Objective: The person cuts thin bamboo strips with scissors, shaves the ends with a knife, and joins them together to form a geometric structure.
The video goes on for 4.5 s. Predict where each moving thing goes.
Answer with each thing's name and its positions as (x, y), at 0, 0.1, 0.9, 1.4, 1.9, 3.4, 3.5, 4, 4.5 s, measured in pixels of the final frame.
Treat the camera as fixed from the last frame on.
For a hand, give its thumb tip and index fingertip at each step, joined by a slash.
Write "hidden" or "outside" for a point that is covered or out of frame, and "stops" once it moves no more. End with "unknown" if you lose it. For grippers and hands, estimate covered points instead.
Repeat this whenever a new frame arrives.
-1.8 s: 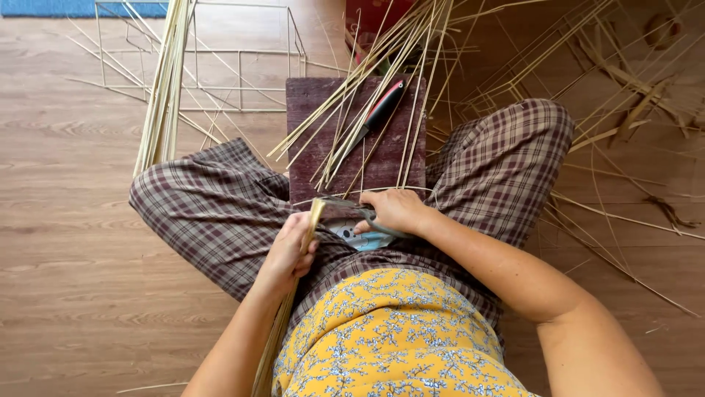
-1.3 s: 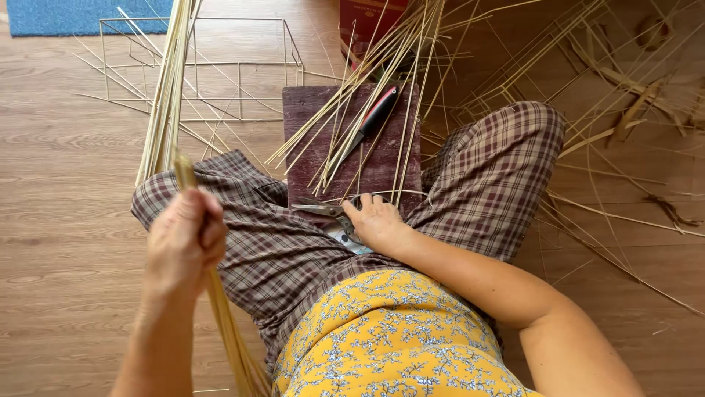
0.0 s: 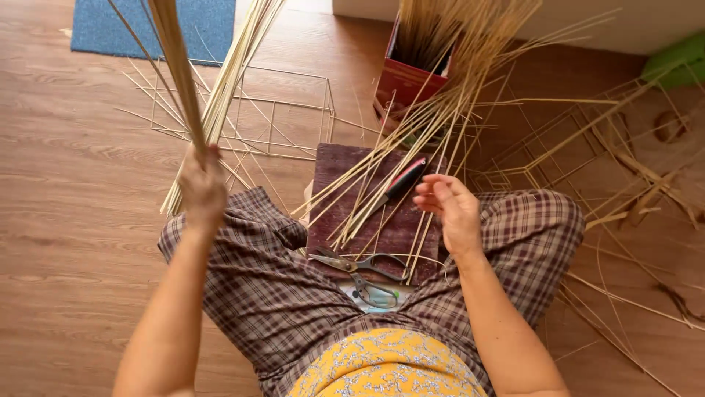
tight bundle of bamboo strips: (180, 66) (165, 63) (215, 77) (234, 76) (234, 76) hidden hidden hidden hidden
loose bundle of long bamboo strips: (413, 127) (413, 127) (413, 127) (413, 127) (428, 107) (446, 127) (443, 126) (409, 126) (370, 103)
single long bamboo strip: hidden hidden hidden (522, 113) (465, 123) hidden hidden hidden hidden
left hand: (214, 147)/(222, 161) (186, 131)/(188, 149) (193, 159)/(178, 140) (372, 160)/(355, 140) (398, 161)/(385, 142) (419, 190)/(404, 181) (416, 190)/(403, 181) (395, 184)/(392, 185) (380, 198)/(388, 196)
right hand: (437, 186)/(424, 181) (449, 178)/(441, 175) (467, 156)/(473, 156) (463, 173)/(459, 170) (424, 194)/(431, 196) (418, 205)/(407, 203) (417, 207)/(406, 204) (420, 206)/(417, 197) (443, 215)/(435, 169)

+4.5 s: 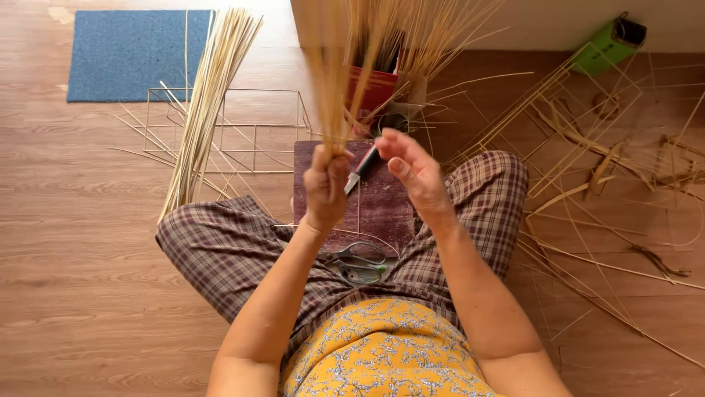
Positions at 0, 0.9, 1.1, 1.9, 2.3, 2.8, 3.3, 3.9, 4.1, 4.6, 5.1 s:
loose bundle of long bamboo strips: (331, 99) (429, 92) (432, 74) (389, 113) (406, 96) (404, 97) (388, 162) (388, 178) (396, 185) (377, 199) (361, 196)
left hand: (339, 159)/(347, 159) (382, 185)/(379, 183) (386, 193)/(382, 188) (332, 220)/(343, 222) (369, 182)/(376, 180) (370, 184)/(385, 184) (335, 240)/(347, 242) (336, 255)/(345, 257) (329, 261)/(337, 257) (324, 264)/(331, 257) (317, 263)/(323, 254)
right hand: (392, 166)/(385, 137) (370, 134)/(357, 142) (382, 119)/(362, 130) (362, 141)/(358, 149) (363, 148)/(365, 144) (367, 162)/(365, 159) (363, 197)/(359, 199) (393, 196)/(386, 197) (405, 199)/(396, 189) (422, 199)/(413, 191) (408, 185)/(400, 166)

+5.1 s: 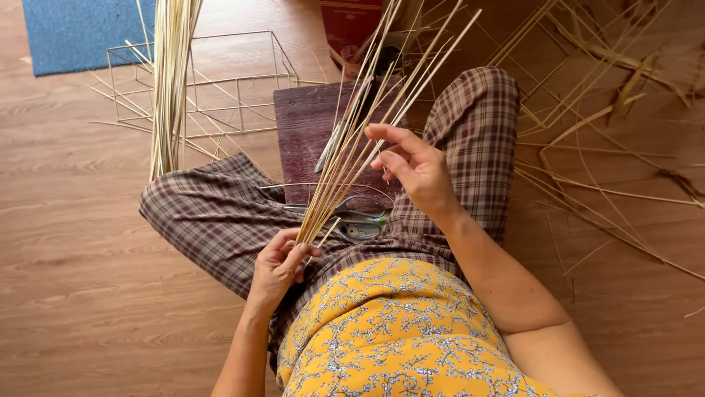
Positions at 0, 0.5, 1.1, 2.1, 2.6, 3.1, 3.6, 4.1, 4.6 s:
loose bundle of long bamboo strips: (347, 163) (335, 149) (339, 139) (346, 134) (341, 125) (306, 129) (329, 139) (319, 139) (319, 133)
left hand: (303, 242)/(309, 232) (301, 245)/(306, 231) (302, 248)/(304, 230) (303, 246)/(306, 234) (296, 244)/(300, 238) (283, 243)/(286, 237) (294, 256)/(295, 250) (288, 252)/(291, 248) (287, 252)/(288, 252)
right hand: (387, 151)/(377, 130) (359, 133)/(349, 113) (343, 129)/(340, 125) (381, 96)/(380, 99) (563, 25)/(553, 41) outside (425, 10)/(411, 19) outside outside

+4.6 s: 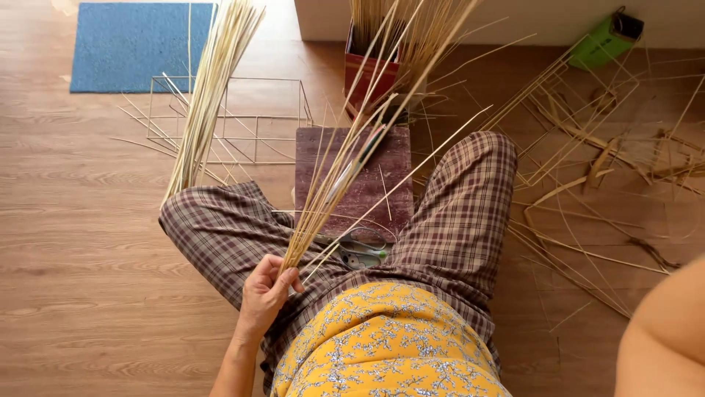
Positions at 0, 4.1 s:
loose bundle of long bamboo strips: (342, 165) (610, 104)
left hand: (292, 269)/(293, 269) (268, 289)/(282, 285)
right hand: (593, 76)/(589, 50) (560, 76)/(540, 57)

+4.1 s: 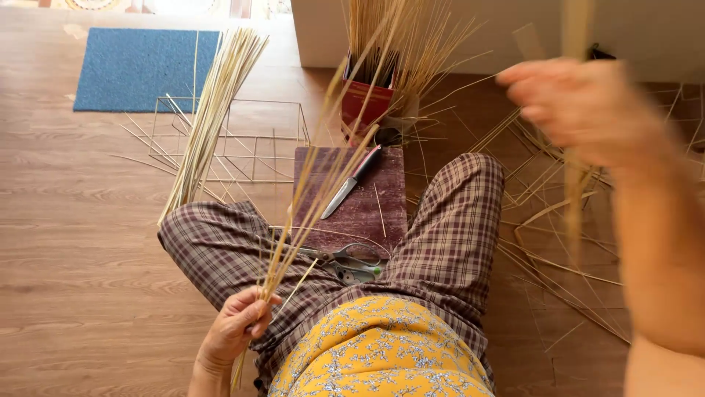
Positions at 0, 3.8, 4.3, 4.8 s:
loose bundle of long bamboo strips: (575, 121) hidden (500, 17) (432, 64)
thin bundle of short bamboo strips: (303, 221) (347, 180) (340, 188) (340, 188)
left hand: (261, 304)/(276, 300) (349, 180)/(346, 160) (547, 106)/outside (435, 132)/(440, 96)

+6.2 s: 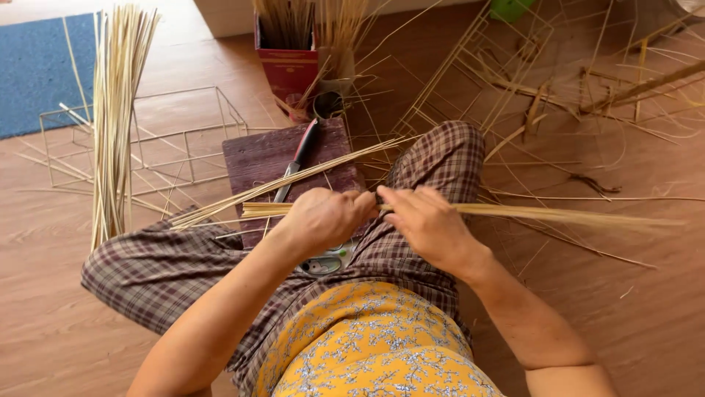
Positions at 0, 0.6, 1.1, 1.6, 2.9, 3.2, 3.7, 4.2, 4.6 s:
loose bundle of long bamboo strips: (457, 210) (431, 250) (361, 238) (361, 230) (452, 268) (403, 277) (394, 291) (391, 293) (404, 287)
box-shaped bamboo frame: (468, 83) (468, 83) (468, 83) (468, 83) (468, 83) (468, 83) (468, 83) (526, 92) (554, 102)
left hand: (373, 212)/(358, 208) (346, 238)/(340, 233) (281, 220)/(289, 197) (306, 204)/(322, 205) (314, 206)/(340, 198) (294, 210)/(307, 226) (281, 217)/(292, 234) (284, 216)/(295, 233) (313, 199)/(322, 218)
right hand: (389, 217)/(383, 190) (387, 240)/(373, 230) (351, 233)/(337, 238) (363, 235)/(350, 227) (353, 239)/(345, 236) (386, 209)/(376, 202) (470, 162)/(477, 163) (506, 179)/(509, 174) (566, 175)/(561, 172)

